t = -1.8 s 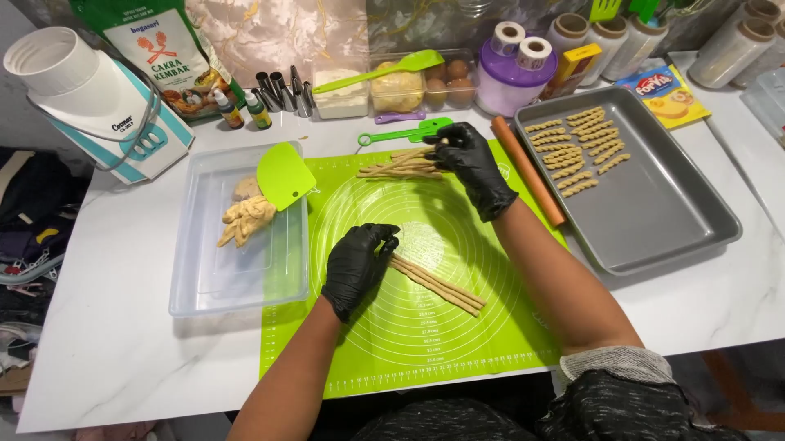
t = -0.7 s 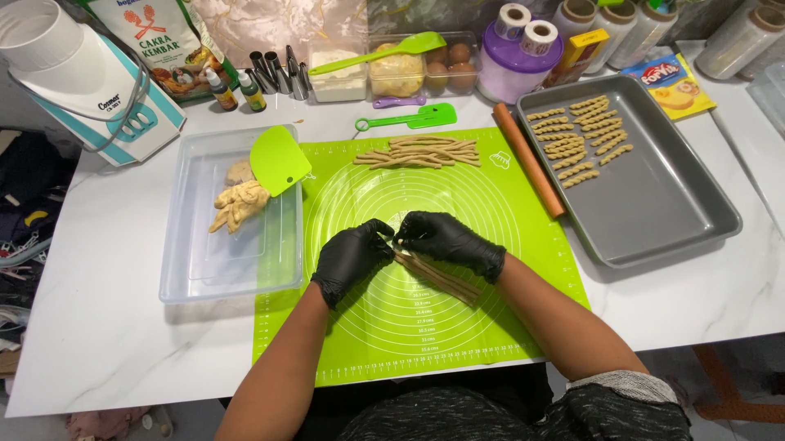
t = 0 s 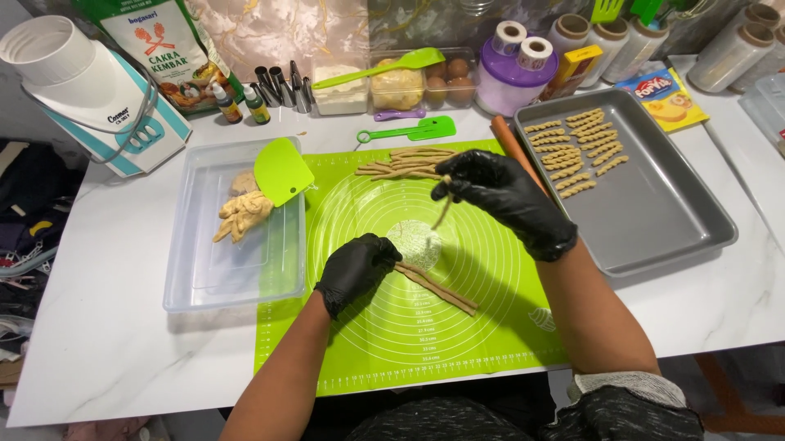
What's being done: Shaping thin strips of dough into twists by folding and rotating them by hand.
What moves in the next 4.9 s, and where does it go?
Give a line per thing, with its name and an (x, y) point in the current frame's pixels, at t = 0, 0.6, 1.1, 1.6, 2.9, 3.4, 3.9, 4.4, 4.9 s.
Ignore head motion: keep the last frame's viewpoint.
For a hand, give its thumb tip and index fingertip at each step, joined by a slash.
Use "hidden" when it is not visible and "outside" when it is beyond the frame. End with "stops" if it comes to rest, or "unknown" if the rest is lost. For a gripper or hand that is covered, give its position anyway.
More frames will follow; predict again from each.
thin dough strip: (433, 289) (435, 290) (431, 290) (413, 257) (410, 259) (421, 298) (421, 298) (427, 252) (418, 240)
thin dough strip: (444, 208) (410, 182) (410, 182) (410, 182) hidden hidden hidden hidden hidden
thin dough strip: (438, 285) (439, 286) (436, 279) (464, 248) hidden hidden hidden hidden hidden
left hand: (393, 266)/(395, 260) (397, 256)/(403, 252) (392, 261)/(398, 239) (380, 256)/(388, 248) (372, 261)/(374, 252) (378, 310)/(383, 299) (446, 366)/(444, 312) (429, 275)/(425, 232) (368, 263)/(379, 240)
right hand: (438, 188)/(433, 166) (445, 199)/(443, 178) (434, 252)/(420, 239) (494, 244)/(473, 224) (440, 260)/(440, 246) (463, 301)/(460, 291) (439, 347)/(434, 305) (423, 265)/(426, 220) (453, 241)/(453, 229)

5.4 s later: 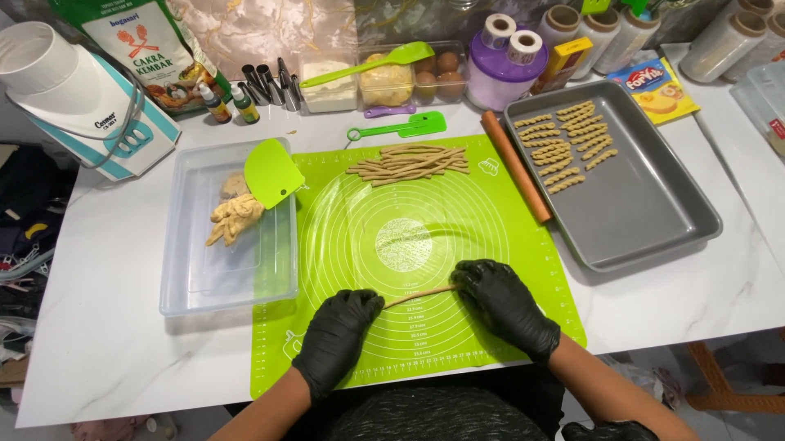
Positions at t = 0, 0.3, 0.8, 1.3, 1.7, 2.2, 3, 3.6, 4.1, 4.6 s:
thin dough strip: (420, 294) (413, 300) (412, 259) (405, 243) (406, 245) (408, 254) (407, 274) (407, 266) stops
left hand: (363, 316)/(380, 296) (441, 350)/(435, 298) (415, 278)/(411, 235) (391, 254)/(389, 222) (346, 279)/(361, 259) (410, 321)/(418, 300) (441, 358)/(449, 316) (391, 226)/(400, 205) (380, 252)/(386, 223) (368, 254)/(363, 239)
right hand: (458, 290)/(450, 277) (429, 348)/(419, 306) (414, 276)/(405, 240) (408, 226)/(404, 189) (452, 238)/(451, 229) (407, 213)/(403, 208) (382, 249)/(359, 226) (419, 298)/(394, 276) (448, 333)/(421, 309) (465, 323)/(436, 306)

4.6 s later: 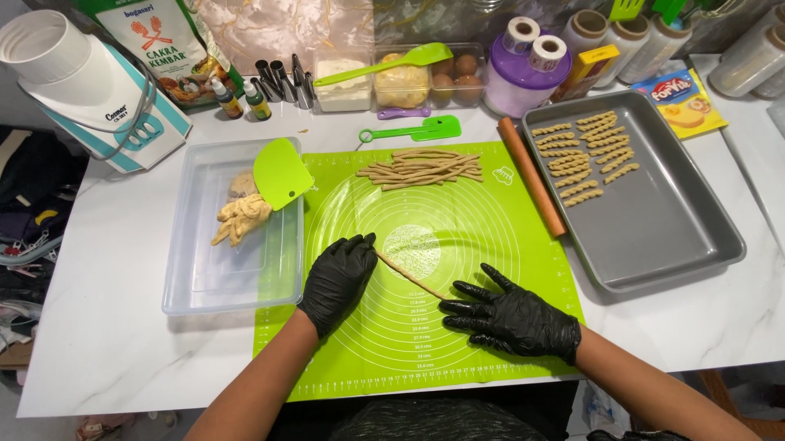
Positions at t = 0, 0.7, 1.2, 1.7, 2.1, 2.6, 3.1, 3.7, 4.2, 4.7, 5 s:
thin dough strip: (410, 277) (410, 279) (419, 268) (416, 243) (410, 239) stops
left hand: (375, 261)/(371, 246) (365, 267)/(379, 248) (402, 268)/(407, 259) (409, 236)/(413, 226) (387, 233)/(393, 217) (398, 234)/(400, 226) (395, 233)/(399, 237) (402, 242)/(401, 230) (398, 238)/(401, 232) (403, 247)/(405, 238) (398, 240)/(401, 230)
right hand: (471, 340)/(442, 320) (450, 305)/(442, 299) (407, 259)/(413, 239) (420, 233)/(402, 251) (419, 252)/(421, 237) (426, 245)/(427, 232) (429, 239)/(428, 227) (431, 239)/(430, 228) stops

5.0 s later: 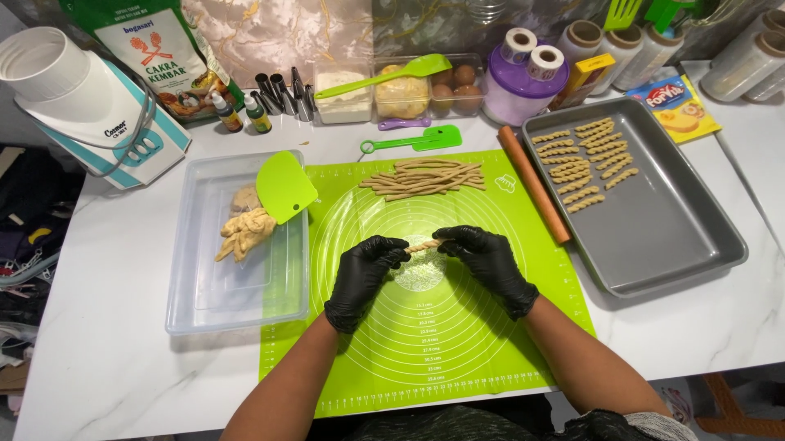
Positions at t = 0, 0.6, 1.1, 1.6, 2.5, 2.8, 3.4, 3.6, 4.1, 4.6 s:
thin dough strip: (423, 246) (423, 249) (501, 219) (633, 178) (622, 188) stops
thin dough strip: hidden hidden hidden hidden hidden hidden hidden (428, 179) (392, 197) (427, 265)
left hand: (406, 250)/(408, 240) (411, 265)/(411, 252) (418, 262)/(418, 235) (410, 258)/(418, 239) (409, 260)/(417, 243) (409, 260)/(417, 243) (404, 247)/(411, 237) (387, 241)/(397, 231) (388, 243)/(362, 200) (412, 266)/(407, 266)
right hand: (442, 245)/(439, 234) (445, 249)/(439, 240) (506, 215)/(500, 207) (652, 170)/(653, 158) (644, 182)/(644, 168) (652, 176)/(651, 158) (474, 186)/(465, 169) (451, 184)/(446, 170) (420, 198)/(420, 191) (453, 266)/(452, 256)

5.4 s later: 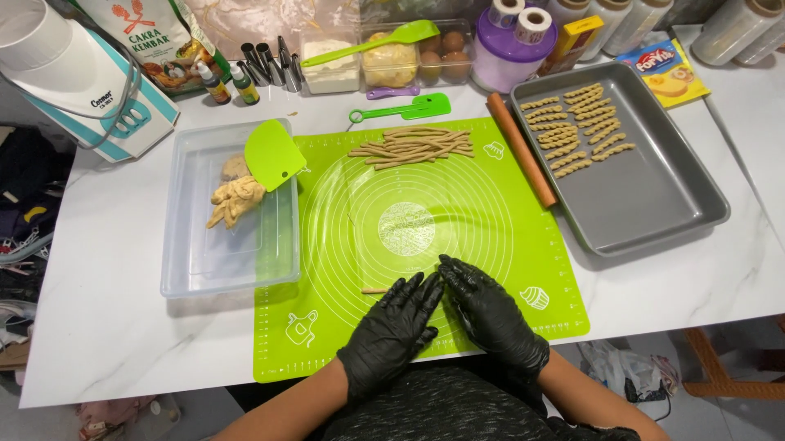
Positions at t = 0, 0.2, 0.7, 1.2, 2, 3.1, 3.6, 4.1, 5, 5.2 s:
thin dough strip: (400, 289) (400, 289) (425, 246) (406, 248) (406, 248) (406, 248) (406, 248) (406, 248) (398, 218) (395, 215)
left hand: (436, 329)/(443, 288) (441, 333)/(437, 286) (436, 272)/(428, 225) (408, 338)/(412, 278) (412, 371)/(428, 322) (384, 343)/(411, 327) (396, 351)/(405, 349) (393, 307)/(402, 280) (398, 232)/(386, 191) (392, 223)/(375, 184)
right hand: (452, 298)/(439, 266) (439, 317)/(431, 280) (426, 268)/(430, 219) (465, 340)/(444, 292) (491, 319)/(474, 313) (460, 349)/(459, 314) (567, 321)/(540, 309) (514, 300)/(497, 281) (402, 237)/(398, 194) (405, 215)/(402, 173)

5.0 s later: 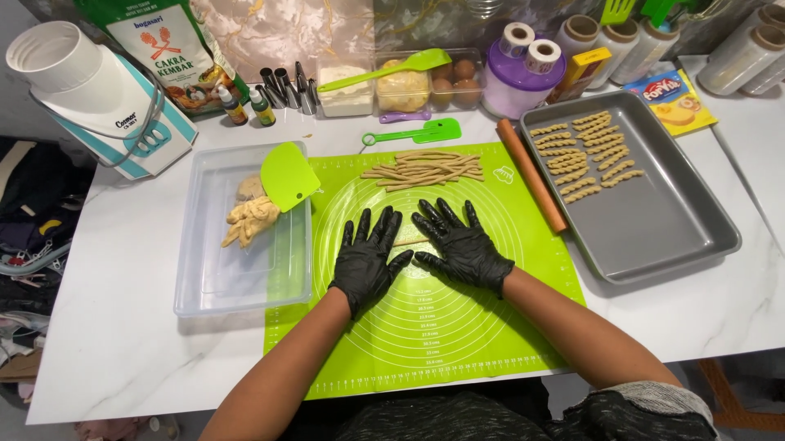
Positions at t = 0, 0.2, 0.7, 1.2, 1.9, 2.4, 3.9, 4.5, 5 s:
thin dough strip: (411, 241) (408, 238) (415, 239) (429, 264) (428, 273) (426, 277) (437, 270) stops
left hand: (410, 255)/(399, 214) (404, 246)/(389, 207) (357, 268)/(372, 240) (404, 315)/(401, 277) (444, 388)/(445, 330) (426, 364)/(431, 319) (422, 231)/(435, 209) (410, 218)/(420, 213) (427, 242)/(431, 239)
right hand: (414, 260)/(411, 217) (418, 238)/(415, 197) (459, 234)/(458, 227) (471, 236)/(465, 222) (432, 237)/(415, 210) (415, 243)/(396, 212) (466, 355)/(446, 327) (471, 317)/(454, 320) (450, 268)/(452, 258)

